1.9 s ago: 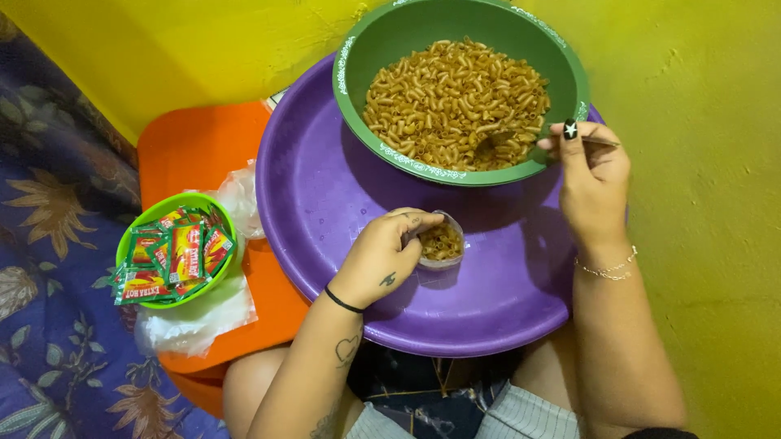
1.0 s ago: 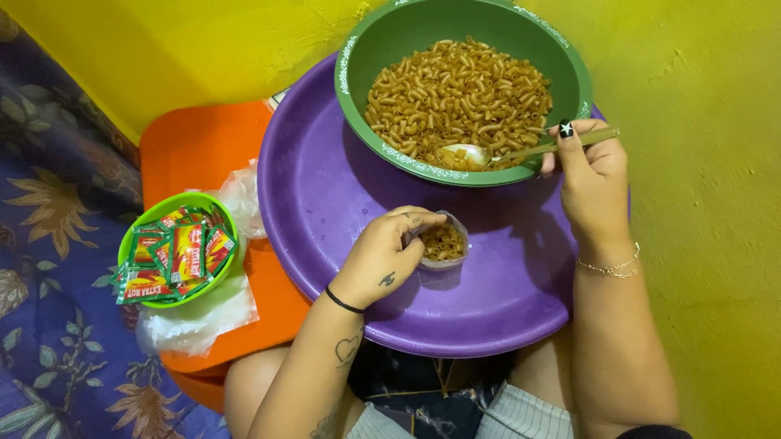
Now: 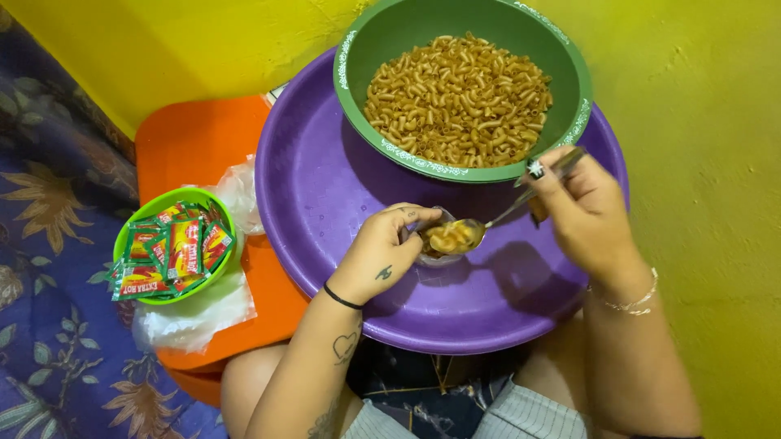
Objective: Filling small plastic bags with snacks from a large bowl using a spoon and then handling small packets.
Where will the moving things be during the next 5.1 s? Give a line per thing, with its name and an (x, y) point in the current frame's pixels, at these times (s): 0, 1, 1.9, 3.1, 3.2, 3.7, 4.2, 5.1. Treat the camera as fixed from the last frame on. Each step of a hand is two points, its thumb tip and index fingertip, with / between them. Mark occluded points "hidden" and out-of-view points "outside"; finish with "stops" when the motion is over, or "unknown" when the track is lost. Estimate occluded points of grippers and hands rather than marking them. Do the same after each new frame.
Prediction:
metal spoon: (509, 210) (491, 215) (481, 231) (593, 209) (558, 208) (571, 204) stops
left hand: (409, 245)/(439, 216) (410, 244)/(442, 231) (407, 237)/(419, 228) (421, 238)/(401, 208) (421, 236)/(394, 209) (440, 247)/(421, 227) (424, 229)/(426, 204) (428, 233)/(430, 212)
right hand: (535, 175)/(532, 176) (516, 213)/(515, 211) (505, 234)/(501, 236) (603, 193)/(581, 202) (552, 214)/(527, 205) (465, 244)/(476, 247) (469, 224)/(468, 221) (477, 227)/(485, 230)

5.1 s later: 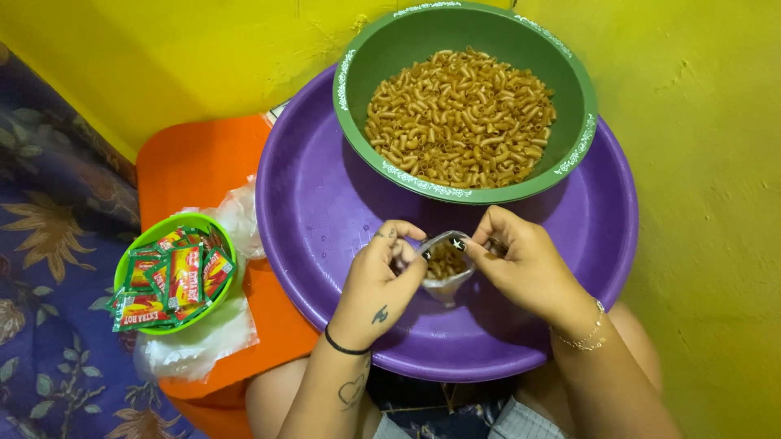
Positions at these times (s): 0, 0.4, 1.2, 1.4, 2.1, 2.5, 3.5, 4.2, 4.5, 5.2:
metal spoon: (558, 264) (558, 264) (558, 264) (558, 264) (558, 264) (558, 264) (545, 157) (529, 175) (530, 172) (540, 216)
left hand: (420, 263)/(422, 242) (444, 268)/(429, 249) (405, 260)/(415, 245) (413, 262)/(418, 245) (411, 260)/(441, 246) (421, 264)/(442, 244) (427, 265)/(438, 250) (450, 292)/(452, 283) (437, 264)/(440, 256) (424, 269)/(441, 246)
right hand: (471, 254)/(479, 258) (463, 267)/(476, 241) (471, 258)/(466, 228) (479, 252)/(472, 227) (465, 290)/(468, 289) (489, 258)/(482, 246) (571, 156)/(571, 158) (577, 156)/(564, 156) (587, 153)/(569, 161) (590, 203)/(581, 196)

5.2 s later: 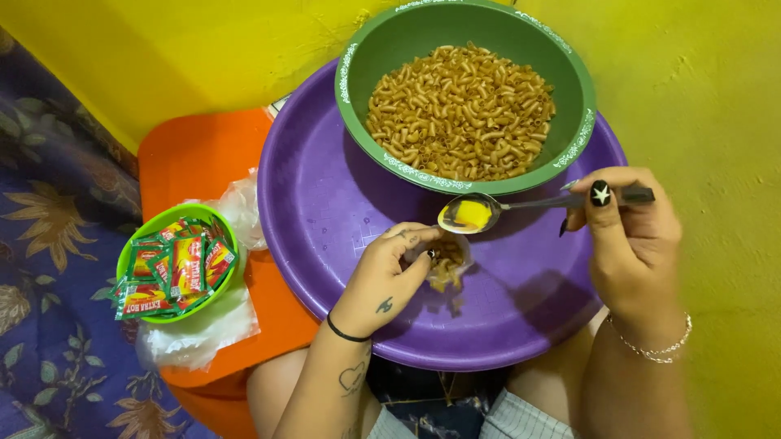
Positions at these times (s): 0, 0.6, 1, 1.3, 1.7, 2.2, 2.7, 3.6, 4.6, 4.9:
metal spoon: (543, 202) (568, 251) (506, 271) (498, 266) (532, 237) (563, 148) (526, 153) (525, 154) (533, 177) (537, 195)
left hand: (424, 261)/(441, 238) (418, 285)/(405, 276) (437, 316)/(440, 311) (441, 316)/(446, 315) (451, 286)/(457, 271) (435, 258)/(429, 243) (430, 267)/(448, 239) (430, 267)/(449, 235) (423, 267)/(442, 234) (425, 260)/(436, 232)
right hand: (590, 194)/(581, 187) (594, 213)/(582, 221) (532, 240)/(520, 239) (522, 243)/(508, 246) (578, 202)/(562, 196) (610, 167)/(615, 149) (558, 151)/(541, 151) (579, 145)/(572, 144) (592, 164)/(594, 157) (602, 206)/(589, 195)

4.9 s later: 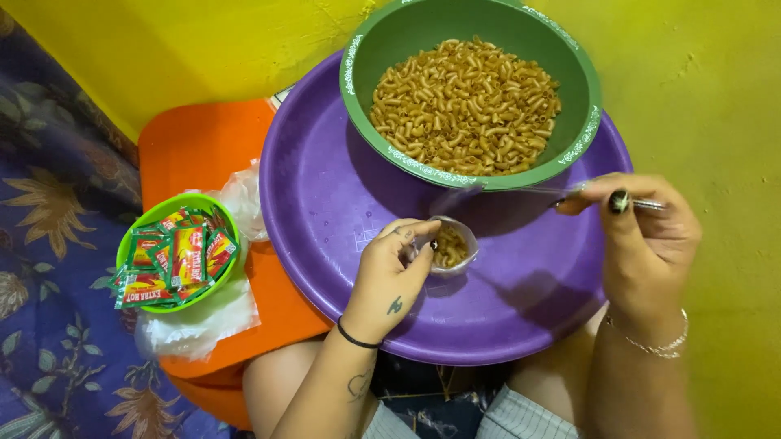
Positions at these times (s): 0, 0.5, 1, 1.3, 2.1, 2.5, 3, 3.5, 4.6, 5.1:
metal spoon: (543, 191) (517, 235) (510, 234) (508, 239) (519, 235) (560, 232) (517, 237) (513, 291) stops
small clear plastic snack bag: (449, 248) (448, 255) (447, 250) (450, 255) (449, 250) (451, 255) (453, 256) (451, 263) stops
red and green hot sauce packet: (188, 256) (188, 256) (188, 256) (188, 256) (188, 256) (188, 256) (188, 256) (188, 256) (188, 256) (217, 235)
left hand: (429, 256)/(439, 228) (420, 260)/(428, 250) (433, 281)/(417, 209) (441, 286)/(426, 210) (435, 284)/(421, 210) (448, 299)/(420, 207) (450, 296)/(425, 210) (440, 288)/(414, 213) (220, 261)/(188, 266) (229, 258)/(204, 253)
right hand: (608, 203)/(595, 192) (549, 238)/(549, 239) (544, 236)/(546, 234) (534, 244)/(535, 242) (548, 233)/(550, 234) (616, 216)/(606, 213) (528, 244)/(519, 228) (479, 310)/(481, 302) (388, 343)/(386, 332) (397, 320)/(385, 283)

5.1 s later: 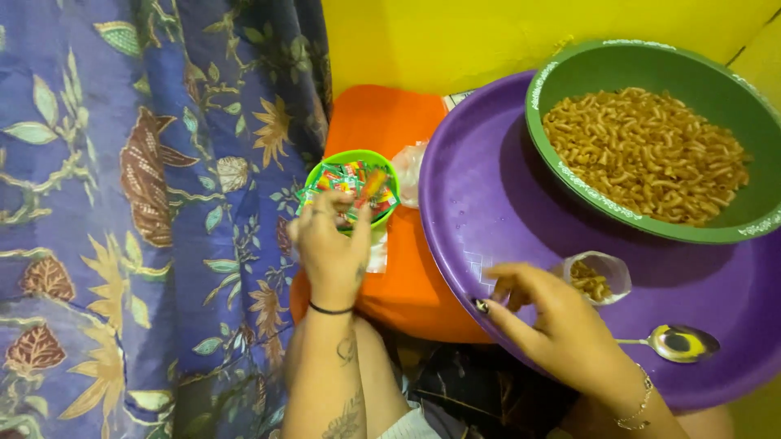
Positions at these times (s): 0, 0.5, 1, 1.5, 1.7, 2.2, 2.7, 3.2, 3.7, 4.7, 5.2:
red and green hot sauce packet: (370, 188) (537, 277) (587, 280) (590, 287) (589, 283) (589, 283) (590, 277) (592, 277) (595, 277) (586, 275) (589, 274)
left hand: (364, 211)/(350, 199) (505, 290)/(501, 266) (560, 289)/(561, 278) (580, 307)/(573, 281) (579, 298)/(569, 281) (577, 300)/(567, 280) (571, 288)/(559, 280) (568, 292)/(565, 273) (565, 288)/(558, 276) stops
right hand: (492, 312)/(490, 277) (548, 292)/(559, 256) (601, 292)/(602, 281) (600, 295)/(606, 296) (598, 295)/(602, 293) (597, 291)/(602, 290) (593, 289)/(596, 282) (597, 287)/(602, 286) (600, 285)/(605, 285) (599, 285)/(600, 282) (603, 283)/(600, 272)

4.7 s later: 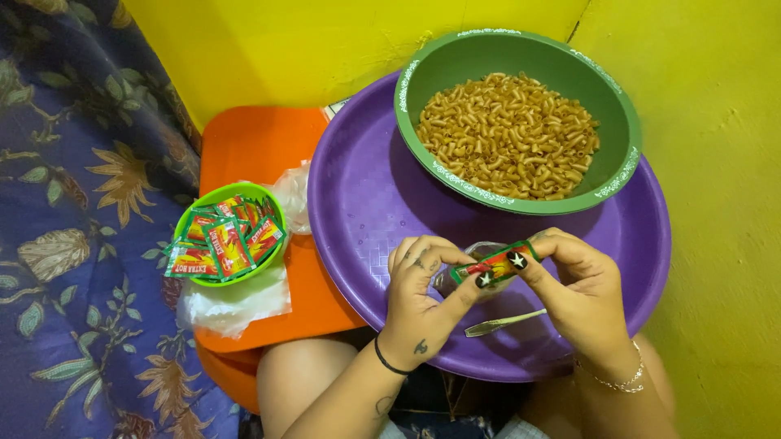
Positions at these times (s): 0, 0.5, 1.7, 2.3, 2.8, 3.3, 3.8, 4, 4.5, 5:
small clear plastic snack bag: (481, 266) (481, 266) (481, 266) (481, 266) (481, 266) (481, 266) (496, 273) (489, 271) (479, 275) (471, 277)
red and green hot sauce packet: (494, 265) (497, 263) (496, 272) (495, 267) (497, 255) (531, 256) (492, 262) (480, 265) (470, 267) (470, 274)
left hand: (481, 282)/(473, 266) (480, 277)/(473, 267) (495, 281)/(480, 280) (483, 269)/(477, 278) (486, 270)/(475, 262) (477, 270)/(443, 234) (460, 282)/(450, 242) (455, 275)/(447, 237) (447, 269)/(441, 238) (459, 262)/(434, 250)
right hand: (515, 267)/(515, 264) (519, 264)/(515, 254) (498, 265)/(500, 270) (501, 269)/(504, 272) (514, 262)/(516, 263) (552, 255)/(554, 242) (508, 250)/(511, 246) (486, 260)/(486, 258) (486, 274)/(485, 273) (482, 280)/(483, 276)

